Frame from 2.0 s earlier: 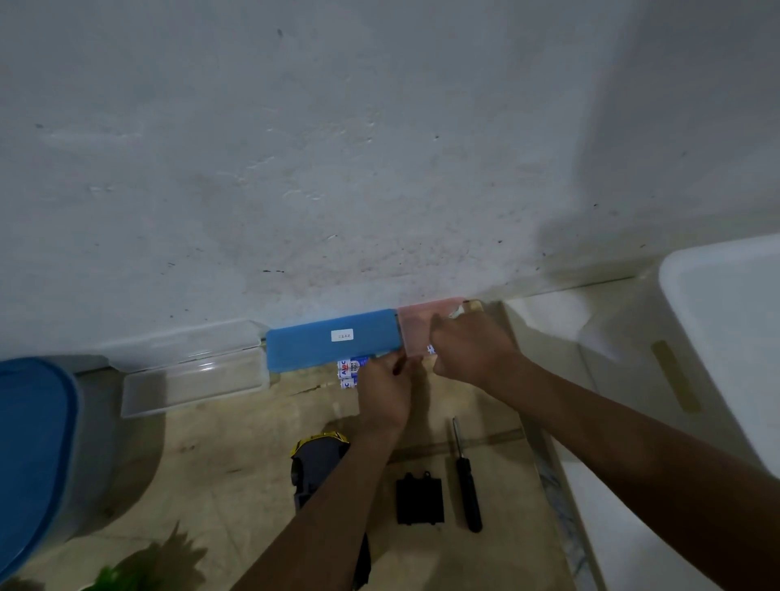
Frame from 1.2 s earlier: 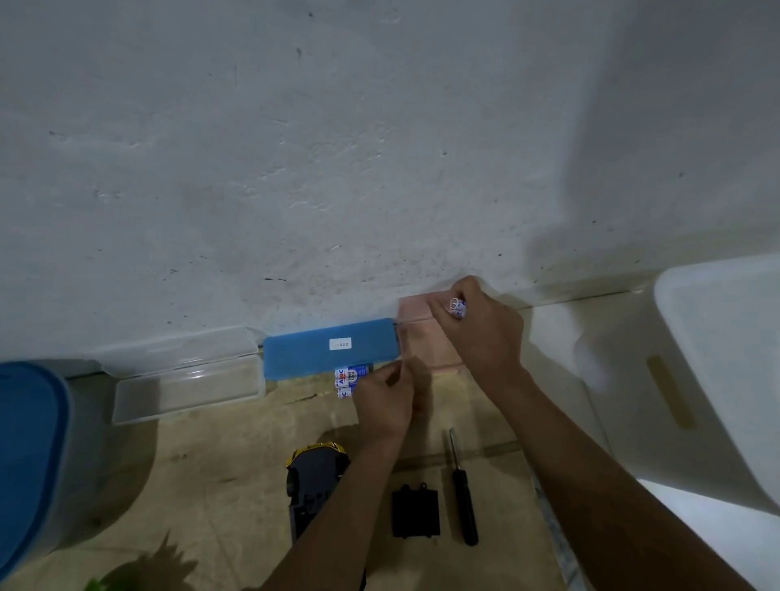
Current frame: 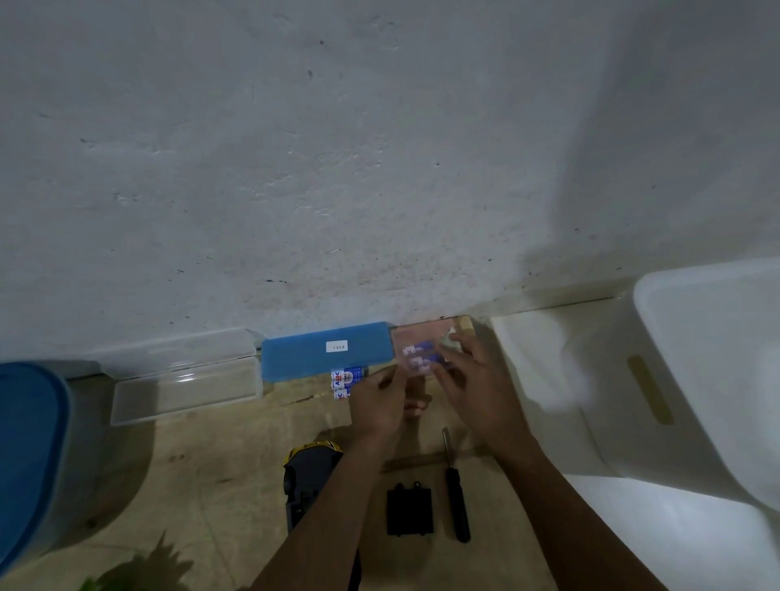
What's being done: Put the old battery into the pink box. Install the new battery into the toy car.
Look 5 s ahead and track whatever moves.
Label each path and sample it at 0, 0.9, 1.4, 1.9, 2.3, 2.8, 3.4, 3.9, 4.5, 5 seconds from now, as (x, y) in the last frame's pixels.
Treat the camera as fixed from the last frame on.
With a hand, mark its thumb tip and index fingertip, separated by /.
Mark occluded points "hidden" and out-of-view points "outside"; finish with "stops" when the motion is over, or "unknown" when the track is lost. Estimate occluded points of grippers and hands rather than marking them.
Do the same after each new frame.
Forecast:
blue-white AA battery: (342, 394) hidden hidden (356, 411) (315, 453) (281, 493) (274, 473) (262, 441) (261, 450) (257, 470)
blue-white AA battery: (346, 384) (346, 384) (346, 384) (346, 384) (346, 384) (346, 384) (346, 384) (346, 389) (271, 470) (243, 509)
gold toy car with black underside: (311, 490) (311, 490) (323, 518) (303, 518) (281, 491) (279, 510) (279, 488) (266, 459) (264, 473) (247, 500)
left hand: (407, 366)/(411, 368) (346, 392)/(342, 378) (304, 490)/(311, 507) (283, 489)/(294, 496) (238, 474)/(262, 444) (246, 488)/(255, 442) (244, 464)/(250, 423) (226, 436)/(230, 402) (227, 451)/(219, 412) (225, 481)/(210, 433)
right hand: (435, 365)/(438, 340) (398, 387)/(396, 377) (352, 402)/(350, 389) (353, 418)/(356, 401) (315, 446)/(320, 424) (280, 502)/(304, 485) (297, 468)/(301, 458) (351, 397)/(350, 380) (270, 468)/(265, 443) (238, 524)/(233, 492)

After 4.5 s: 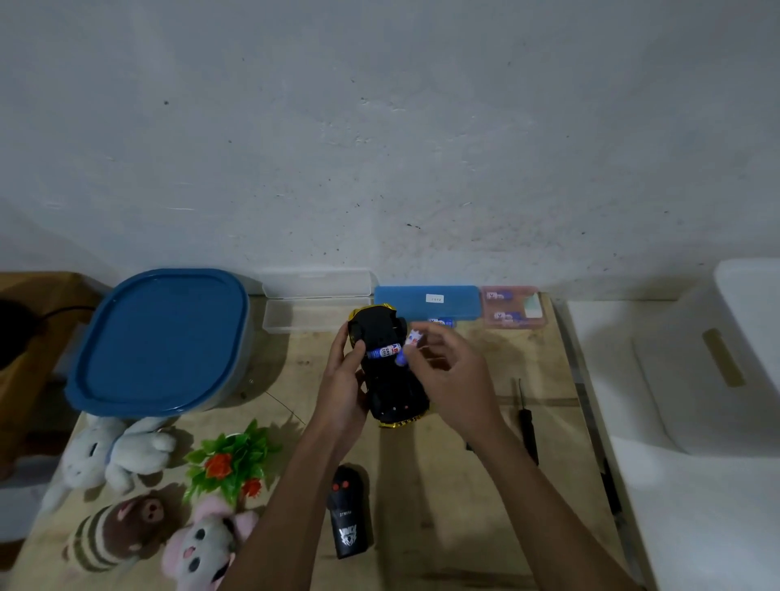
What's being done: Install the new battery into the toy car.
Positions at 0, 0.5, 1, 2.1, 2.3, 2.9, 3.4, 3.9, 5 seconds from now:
blue-white AA battery: (385, 351) (388, 358) (391, 364) (384, 341) (386, 340) (400, 354) (397, 366) (402, 370) (404, 381)
blue-white AA battery: (408, 347) (384, 373) (397, 374) (388, 350) (390, 351) (405, 365) (400, 377) (406, 383) (407, 393)
blue-white AA battery: (442, 323) (442, 323) (442, 323) hidden hidden (438, 361) (407, 386) (407, 392) (410, 403)
gold toy car with black underside: (388, 366) (381, 378) (388, 383) (389, 354) (391, 355) (404, 375) (399, 392) (404, 398) (410, 405)
left hand: (366, 342)/(360, 316) (370, 356)/(361, 322) (372, 359)/(365, 323) (368, 336)/(362, 307) (369, 335)/(366, 307) (382, 346)/(376, 314) (375, 357)/(370, 325) (380, 360)/(377, 327) (382, 371)/(377, 342)
right hand: (408, 346)/(409, 325) (383, 379)/(378, 360) (381, 378)/(400, 360) (449, 343)/(443, 325) (444, 345)/(440, 327) (445, 357)/(452, 344) (416, 383)/(425, 375) (419, 394)/(424, 396) (489, 428)/(497, 424)

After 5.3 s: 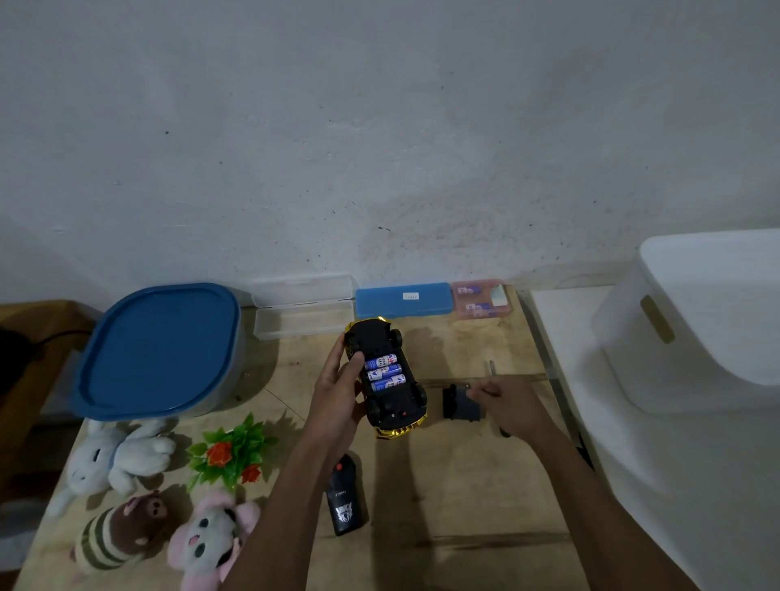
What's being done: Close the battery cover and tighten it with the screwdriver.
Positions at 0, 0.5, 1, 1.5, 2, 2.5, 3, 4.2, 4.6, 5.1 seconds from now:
gold toy car with black underside: (385, 377) (396, 380) (398, 381) (399, 386) (400, 388) (401, 387) (402, 392) (412, 395) (415, 387) (399, 372)
black battery cover: (461, 403) (407, 370) (398, 374) (398, 379) (400, 381) (401, 379) (401, 387) (412, 391) (416, 383) (401, 369)
black-handled screwdriver: (492, 372) (492, 372) (492, 372) (492, 372) (492, 372) (492, 372) (492, 372) (492, 372) (497, 398) (466, 377)
left hand: (362, 355)/(355, 327) (376, 355)/(370, 327) (378, 353)/(376, 324) (380, 356)/(377, 326) (382, 356)/(382, 328) (382, 354)/(382, 328) (384, 359)/(381, 331) (400, 375)/(396, 340) (403, 369)/(392, 330) (388, 353)/(370, 318)
right hand: (471, 392)/(468, 395) (424, 355)/(420, 351) (415, 354)/(410, 350) (412, 362)/(409, 356) (417, 361)/(413, 358) (419, 358)/(416, 354) (417, 369)/(414, 364) (437, 365)/(426, 376) (491, 393)/(496, 401) (448, 364)/(442, 368)

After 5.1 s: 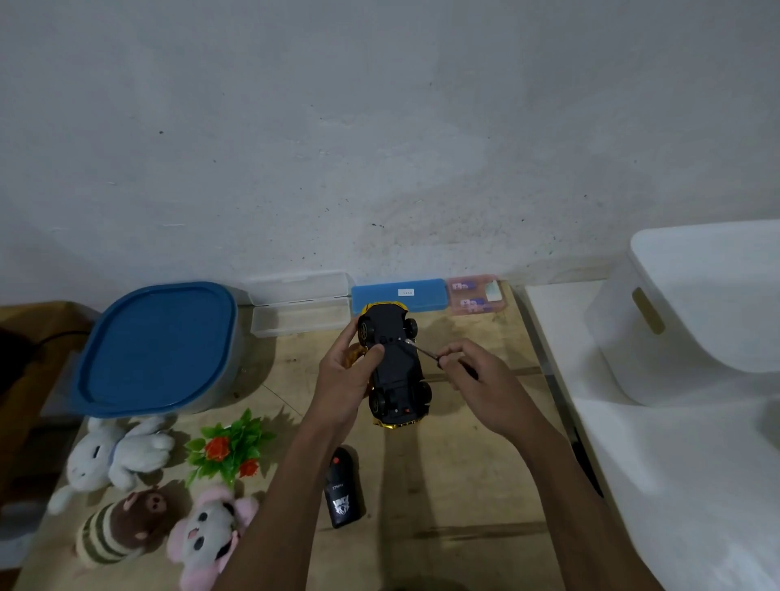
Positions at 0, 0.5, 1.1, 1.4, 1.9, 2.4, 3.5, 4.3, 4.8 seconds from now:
gold toy car with black underside: (394, 366) (393, 366) (391, 371) (391, 374) (391, 375) (389, 377) (388, 376) (384, 374) (372, 375)
black battery cover: (396, 363) (394, 364) (394, 370) (395, 372) (395, 374) (393, 376) (392, 375) (388, 374) (376, 375)
black-handled screwdriver: (448, 361) (443, 361) (440, 360) (441, 358) (443, 358) (437, 356) (439, 356) (434, 357) (423, 360)
left hand: (383, 348)/(365, 313) (380, 349)/(363, 314) (385, 357)/(373, 316) (385, 359)/(373, 317) (384, 360)/(373, 318) (383, 363)/(371, 321) (381, 363)/(371, 319) (377, 363)/(367, 321) (367, 360)/(354, 315)
right hand: (442, 357)/(436, 361) (434, 355)/(431, 356) (434, 355)/(437, 364) (437, 367)/(450, 357) (440, 362)/(452, 358) (433, 349)/(445, 360) (439, 362)/(449, 353) (429, 365)/(444, 354) (425, 367)/(438, 359)

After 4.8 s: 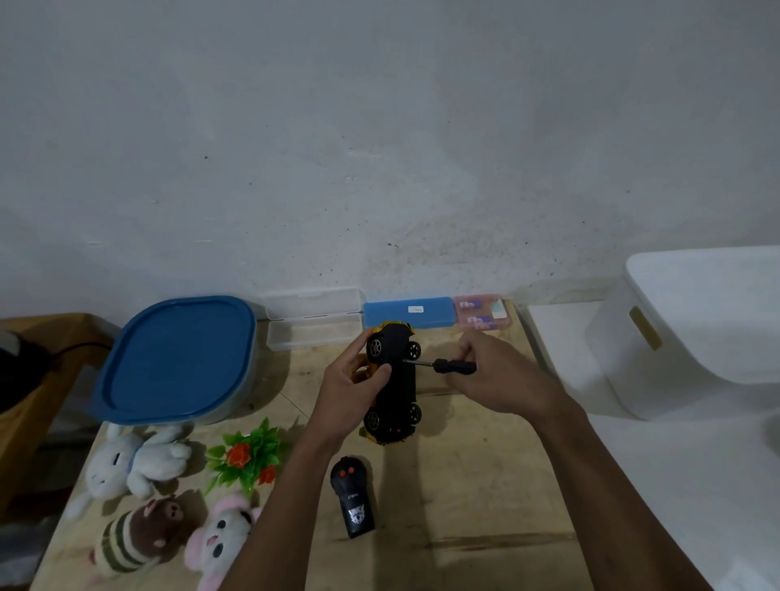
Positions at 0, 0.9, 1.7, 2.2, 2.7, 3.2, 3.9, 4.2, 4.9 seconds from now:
gold toy car with black underside: (391, 383) (372, 391) (407, 369) (406, 366) (403, 370) (402, 380) (399, 379) (397, 380) (394, 386)
black battery cover: (395, 383) (384, 388) (411, 366) (409, 363) (406, 367) (406, 377) (405, 377) (403, 378) (400, 384)
black-handled screwdriver: (444, 366) (435, 368) (465, 350) (464, 351) (461, 353) (456, 359) (450, 372) (441, 364) (447, 374)
left hand: (387, 368)/(374, 326) (375, 369)/(367, 322) (403, 349)/(394, 301) (402, 346)/(393, 298) (398, 349)/(389, 301) (399, 359)/(394, 314) (400, 358)/(396, 311) (396, 361)/(389, 314) (392, 367)/(383, 321)
right hand: (443, 374)/(454, 367) (425, 373)/(443, 376) (455, 359)/(475, 348) (455, 355)/(479, 362) (449, 357)/(475, 367) (447, 355)/(474, 372) (449, 352)/(450, 386) (441, 356)/(460, 378) (430, 380)/(449, 375)

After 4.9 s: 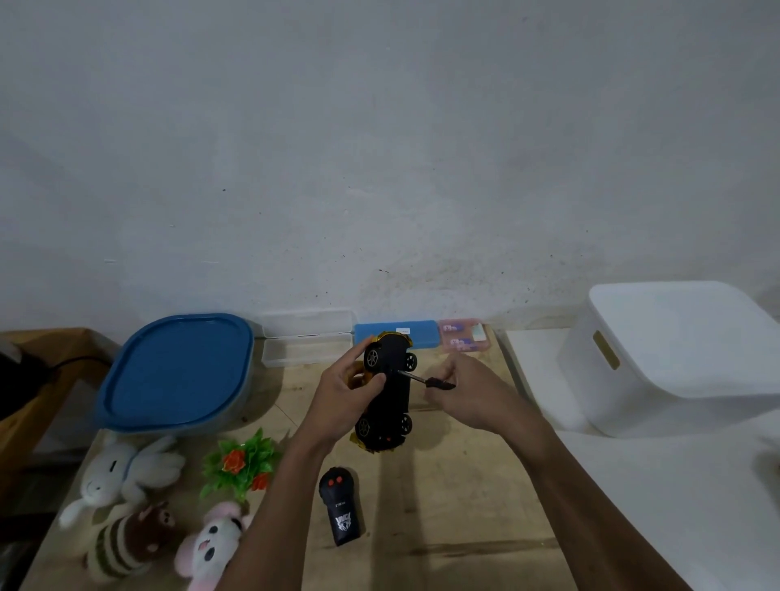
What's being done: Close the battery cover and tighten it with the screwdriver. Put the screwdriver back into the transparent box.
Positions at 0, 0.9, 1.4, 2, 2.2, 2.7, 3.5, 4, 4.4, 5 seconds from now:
gold toy car with black underside: (385, 391) (378, 411) (397, 401) (395, 426) (406, 443) (415, 440) (418, 455) stops
black battery cover: (390, 392) (381, 412) hidden hidden hidden hidden hidden hidden hidden hidden
black-handled screwdriver: (433, 383) (424, 405) (423, 403) (469, 389) (474, 388) (478, 388) (338, 344) (301, 348) hidden hidden
left hand: (383, 376)/(376, 335) (375, 395)/(370, 352) (394, 378)/(382, 355) (416, 402)/(392, 386) (429, 419)/(400, 399) (435, 416)/(395, 394) (278, 350)/(275, 365) (270, 356)/(270, 365) (265, 338)/(288, 355) (277, 344)/(271, 361)
right hand: (417, 388)/(435, 384) (408, 397)/(421, 427) (383, 438)/(392, 413) (453, 397)/(450, 409) (464, 392)/(460, 404) (466, 394)/(465, 403) (341, 349)/(338, 351) (312, 334)/(311, 315) (310, 345)/(309, 344) (324, 361)/(314, 337)

